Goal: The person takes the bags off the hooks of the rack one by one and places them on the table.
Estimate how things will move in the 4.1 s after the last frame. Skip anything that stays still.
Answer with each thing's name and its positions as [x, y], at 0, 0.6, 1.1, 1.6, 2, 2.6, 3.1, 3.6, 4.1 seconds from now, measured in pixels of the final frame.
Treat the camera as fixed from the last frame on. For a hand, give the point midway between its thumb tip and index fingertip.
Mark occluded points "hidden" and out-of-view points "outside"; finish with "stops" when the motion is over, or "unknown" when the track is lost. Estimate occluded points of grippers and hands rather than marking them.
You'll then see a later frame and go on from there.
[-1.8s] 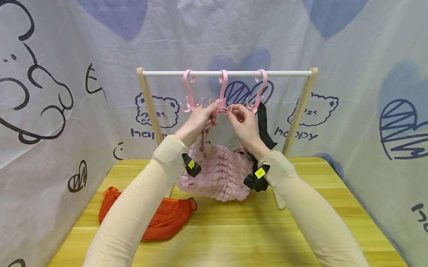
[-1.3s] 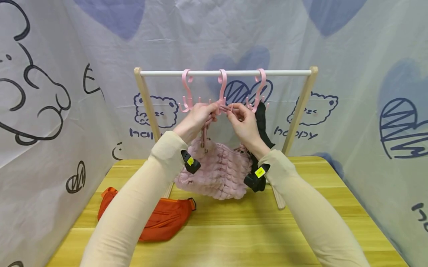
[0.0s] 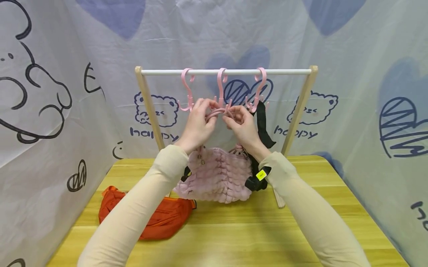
pink quilted handbag: [217, 175] [221, 173] [221, 175] [223, 174] [224, 170] [229, 165] [229, 167] [225, 176] [224, 184]
left hand: [216, 114] [215, 108] [213, 106] [214, 105] [214, 102] [214, 102] [214, 104] [212, 112] [213, 137]
right hand: [224, 116] [229, 116] [229, 111] [227, 107] [223, 106] [225, 106] [224, 109] [221, 114] [222, 124]

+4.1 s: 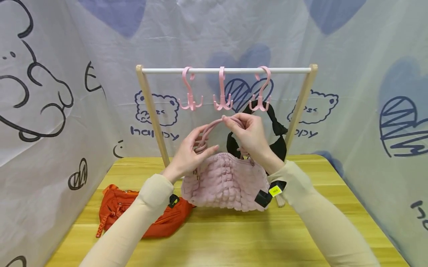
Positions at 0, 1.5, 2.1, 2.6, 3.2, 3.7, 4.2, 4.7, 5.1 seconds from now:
pink quilted handbag: [225, 182] [216, 188] [216, 186] [216, 181] [216, 184] [219, 188] [224, 207] [233, 223] [234, 227]
left hand: [214, 136] [205, 159] [198, 154] [195, 152] [195, 153] [197, 156] [203, 168] [204, 184] [205, 189]
right hand: [223, 122] [233, 137] [243, 149] [249, 161] [247, 166] [255, 166] [262, 179] [262, 192] [260, 197]

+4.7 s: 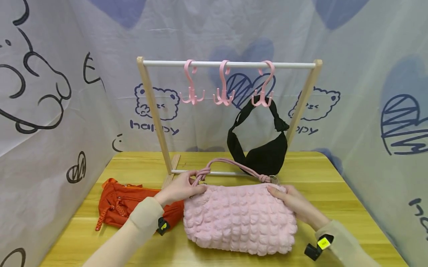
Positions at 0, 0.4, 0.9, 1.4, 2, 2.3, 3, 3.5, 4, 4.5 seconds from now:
pink quilted handbag: [239, 219] [238, 224] [238, 222] [230, 223] stops
orange waist bag: [139, 205] [139, 205] [139, 205] [142, 207] [139, 209] [133, 213] [126, 217] stops
left hand: [204, 180] [205, 184] [195, 187] [178, 197] [176, 202] [172, 204] [166, 207] stops
right hand: [262, 189] [260, 193] [258, 191] [263, 191] [267, 200] [263, 199] [256, 196] stops

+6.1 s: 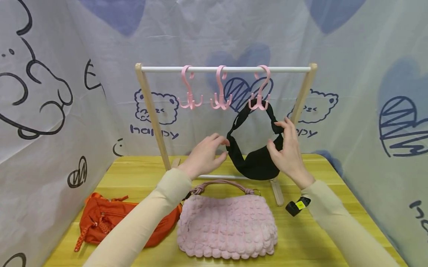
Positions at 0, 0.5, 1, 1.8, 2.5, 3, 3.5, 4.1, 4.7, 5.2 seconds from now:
black shoulder bag: [259, 164] [256, 167] [251, 170] [247, 173] [249, 174] [248, 174] [246, 174] [244, 176] [242, 175] [242, 172]
left hand: [226, 148] [238, 146] [243, 149] [229, 137] [238, 129] [245, 112] [247, 113] [247, 109] [247, 106] [247, 104]
right hand: [268, 132] [259, 137] [253, 136] [268, 116] [261, 114] [258, 109] [257, 107] stops

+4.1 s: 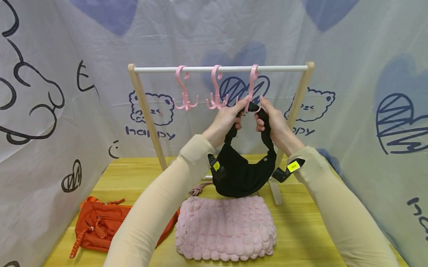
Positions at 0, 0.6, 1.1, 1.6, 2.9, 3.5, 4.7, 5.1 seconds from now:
black shoulder bag: [241, 177] [239, 176] [240, 173] [239, 169] [240, 168] [239, 175] [242, 177] [246, 176]

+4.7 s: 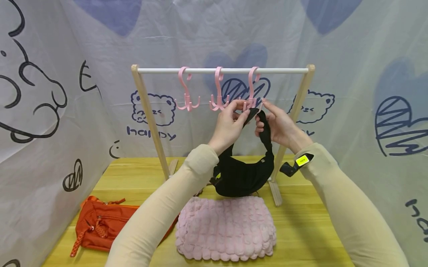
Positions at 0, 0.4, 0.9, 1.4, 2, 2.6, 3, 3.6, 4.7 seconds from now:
black shoulder bag: [243, 177] [246, 176] [251, 172] [255, 170] [257, 167] [255, 175] [254, 174] [255, 176] [255, 177]
left hand: [246, 109] [246, 108] [246, 108] [247, 107] [247, 108] [246, 107] [246, 108] [237, 125] [227, 151]
right hand: [255, 110] [256, 106] [258, 105] [256, 104] [255, 104] [255, 108] [253, 114] [254, 121] [254, 131]

